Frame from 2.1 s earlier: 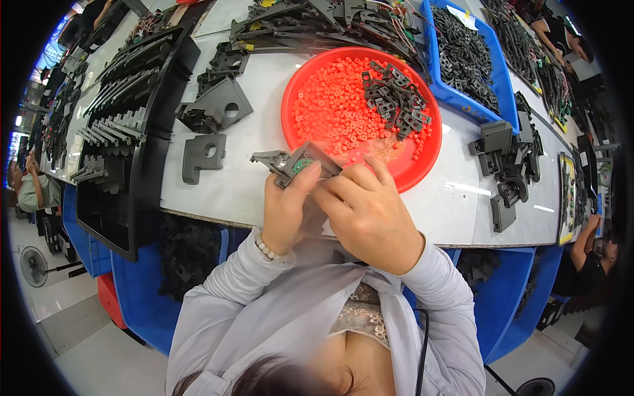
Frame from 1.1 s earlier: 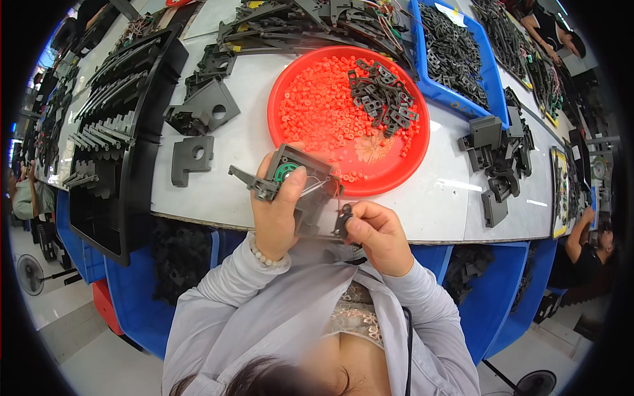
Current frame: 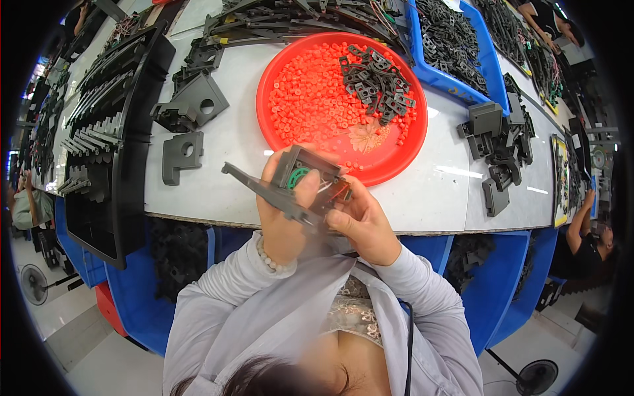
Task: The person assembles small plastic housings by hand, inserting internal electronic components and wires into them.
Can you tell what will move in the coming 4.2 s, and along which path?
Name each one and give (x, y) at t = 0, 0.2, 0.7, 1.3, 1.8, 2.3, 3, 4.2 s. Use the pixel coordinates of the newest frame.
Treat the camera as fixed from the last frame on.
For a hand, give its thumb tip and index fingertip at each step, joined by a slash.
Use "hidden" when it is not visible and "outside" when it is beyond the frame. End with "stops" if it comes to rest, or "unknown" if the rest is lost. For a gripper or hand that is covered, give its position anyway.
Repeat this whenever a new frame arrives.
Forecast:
grey housing with long arm and green circuit board: (303, 185) (304, 189) (309, 188) (304, 188) (321, 189) (329, 191) (326, 190) (319, 185)
grey L-shaped housing cover: (495, 197) (495, 197) (495, 197) (495, 197) (484, 198) (448, 181) (378, 200) (350, 200)
left hand: (310, 172)/(307, 145) (310, 175)/(313, 149) (316, 179)/(317, 153) (306, 168)/(309, 146) (318, 165)/(326, 147) (330, 173)/(339, 156) (276, 201)/(335, 143) (307, 225)/(340, 150)
right hand: (330, 207)/(320, 186) (328, 220)/(317, 181) (334, 229)/(353, 182) (354, 217)/(361, 185) (476, 202)/(502, 186) (444, 182)/(470, 161) (378, 228)/(384, 173) (348, 233)/(356, 166)

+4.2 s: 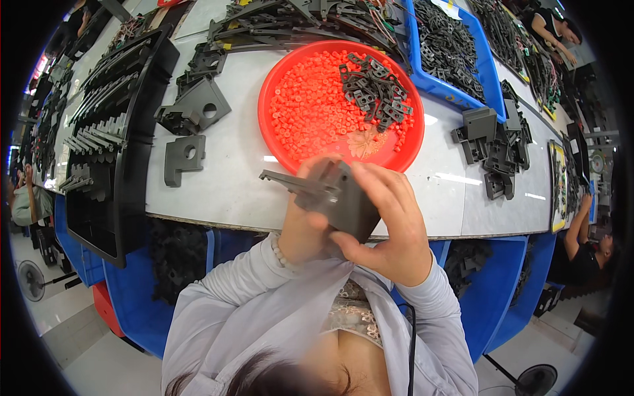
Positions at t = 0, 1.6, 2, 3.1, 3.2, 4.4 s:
grey housing with long arm and green circuit board: (317, 188) (321, 194) (313, 183) (312, 183) (312, 183) (312, 176)
grey L-shaped housing cover: (347, 203) (333, 194) (328, 184) (326, 182) (326, 182) (328, 168)
left hand: (305, 225)/(338, 156) (254, 193)/(325, 151) (236, 172)/(312, 144) (283, 160)/(311, 138) (285, 161)/(312, 137) (256, 154)/(309, 134)
right hand: (345, 236)/(353, 171) (325, 255)/(365, 169) (319, 246)/(363, 164) (318, 238)/(359, 164) (318, 238)/(359, 164) (299, 225)/(355, 154)

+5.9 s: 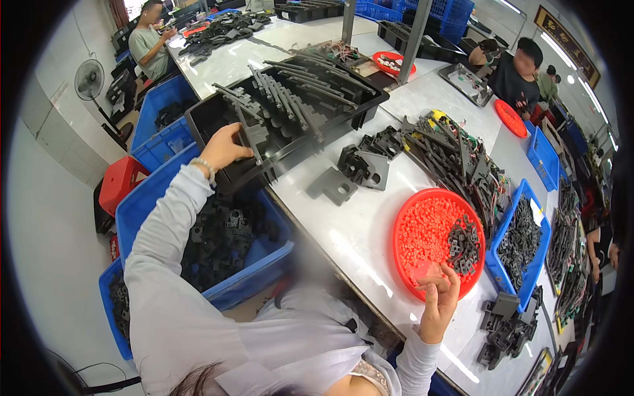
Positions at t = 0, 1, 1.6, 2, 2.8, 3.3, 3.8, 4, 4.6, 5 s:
grey housing with long arm and green circuit board: (252, 137) (250, 119) stops
grey housing half with round hole: (334, 186) (337, 186) (343, 213) (351, 218) (386, 245) (398, 268) (501, 254) (509, 252) (509, 202) (450, 300)
long grey plastic arm with wires: hidden (483, 168) (481, 160) (523, 158) (561, 202) (553, 277) (530, 303) (543, 299) (535, 333) (512, 338)
round green circuit board with wires: hidden hidden hidden hidden (511, 222) (501, 247) (495, 235) (492, 231) (485, 219) (486, 221)
left hand: (255, 152)/(253, 131) (319, 204)/(338, 179) (337, 226)/(343, 197) (354, 231)/(354, 199) (389, 251)/(401, 229) (405, 278)/(421, 261) (487, 263)/(517, 245) (498, 260)/(517, 248) (506, 221)/(515, 204) (441, 319)/(466, 301)
right hand: (429, 284)/(442, 265) (463, 279)/(469, 271) (470, 174)/(484, 171) (522, 169)/(522, 172) (564, 214)/(563, 215) (548, 291)/(547, 288) (524, 312)/(523, 310) (535, 309)/(533, 306) (525, 343)/(523, 335) (500, 353)/(498, 344)

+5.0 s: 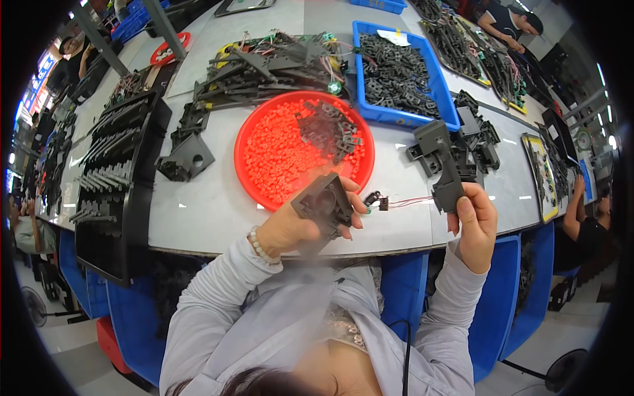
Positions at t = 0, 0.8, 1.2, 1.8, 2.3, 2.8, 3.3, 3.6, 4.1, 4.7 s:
grey housing half with round hole: (325, 206) (332, 220) (341, 229) (290, 229) (270, 240) (272, 237) stops
long grey plastic arm with wires: (448, 182) (338, 228) (337, 234) (286, 223) (247, 219) (255, 217) stops
small dark grey button holder: hidden hidden hidden hidden (337, 154) (318, 188) stops
small red button: hidden hidden hidden hidden hidden (331, 170) (324, 186) stops
left hand: (328, 236)/(358, 184) (348, 270)/(348, 203) (360, 269)/(351, 214) (311, 255)/(313, 215) (267, 241)/(286, 214) (277, 237)/(291, 213) (283, 243)/(293, 216) stops
right hand: (460, 197)/(451, 189) (356, 246)/(358, 226) (355, 248)/(355, 232) (373, 170)/(362, 164) (356, 155)/(354, 147) (342, 171)/(338, 166) (332, 185)/(326, 179) (336, 187)/(330, 181) (330, 165)/(327, 160) (329, 177)/(324, 173)

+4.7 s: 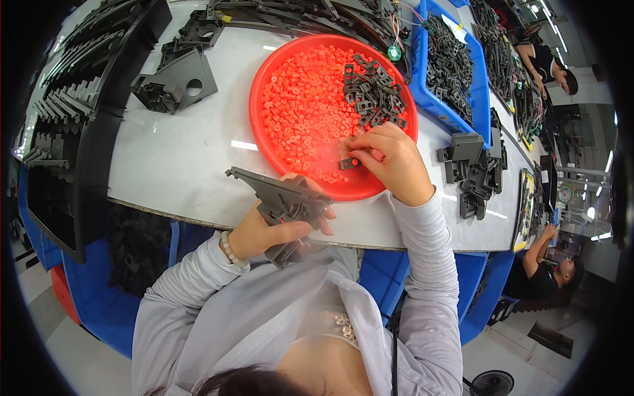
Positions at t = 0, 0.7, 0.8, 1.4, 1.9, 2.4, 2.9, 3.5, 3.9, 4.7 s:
grey housing half with round hole: (291, 218) (291, 217) (293, 218) (292, 218) (292, 219) (291, 218) (298, 233) (336, 233) (342, 228) (347, 214)
long grey plastic arm with wires: (283, 193) (284, 193) (285, 192) (286, 192) (286, 193) (285, 193) (279, 218) (321, 264) (332, 253) (317, 220)
small dark grey button holder: (350, 163) (350, 163) (350, 163) (350, 163) (351, 163) (349, 155) (361, 183) (352, 235) (348, 231) hidden
small red button: hidden hidden (347, 137) (347, 158) (347, 163) (352, 172) (359, 182) (351, 235) (348, 232) hidden
left hand: (308, 230)/(320, 195) (306, 229)/(319, 195) (308, 228)/(321, 194) (309, 230)/(322, 198) (309, 230)/(322, 197) (309, 228)/(322, 195) (308, 251)/(322, 207) (336, 316)/(354, 185) (346, 304)/(354, 184) (353, 273)/(353, 177)
right hand: (362, 152)/(358, 145) (357, 144)/(356, 140) (354, 144)/(356, 139) (366, 165)/(354, 155) (368, 170)/(358, 156) (367, 163)/(353, 150) (374, 193)/(367, 177) (369, 252)/(364, 242) (361, 257)/(360, 242) (352, 239)/(351, 226)

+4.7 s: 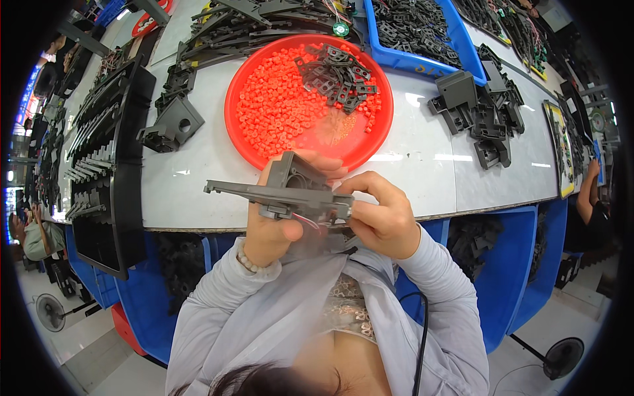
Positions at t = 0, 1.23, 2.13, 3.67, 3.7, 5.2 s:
grey housing half with round hole: (297, 184) (285, 189) (290, 192) (300, 200) (300, 200) (302, 209)
long grey plastic arm with wires: (284, 199) (244, 190) (271, 217) (263, 218) (261, 218) (254, 230)
left hand: (294, 236)/(314, 152) (295, 197)/(292, 143) (302, 215)/(299, 140) (303, 219)/(303, 153) (300, 217)/(304, 153) (294, 237)/(304, 161)
right hand: (343, 215)/(329, 200) (347, 223)/(351, 205) (342, 199)/(339, 187) (337, 209)/(332, 187) (337, 209)/(333, 187) (337, 217)/(344, 202)

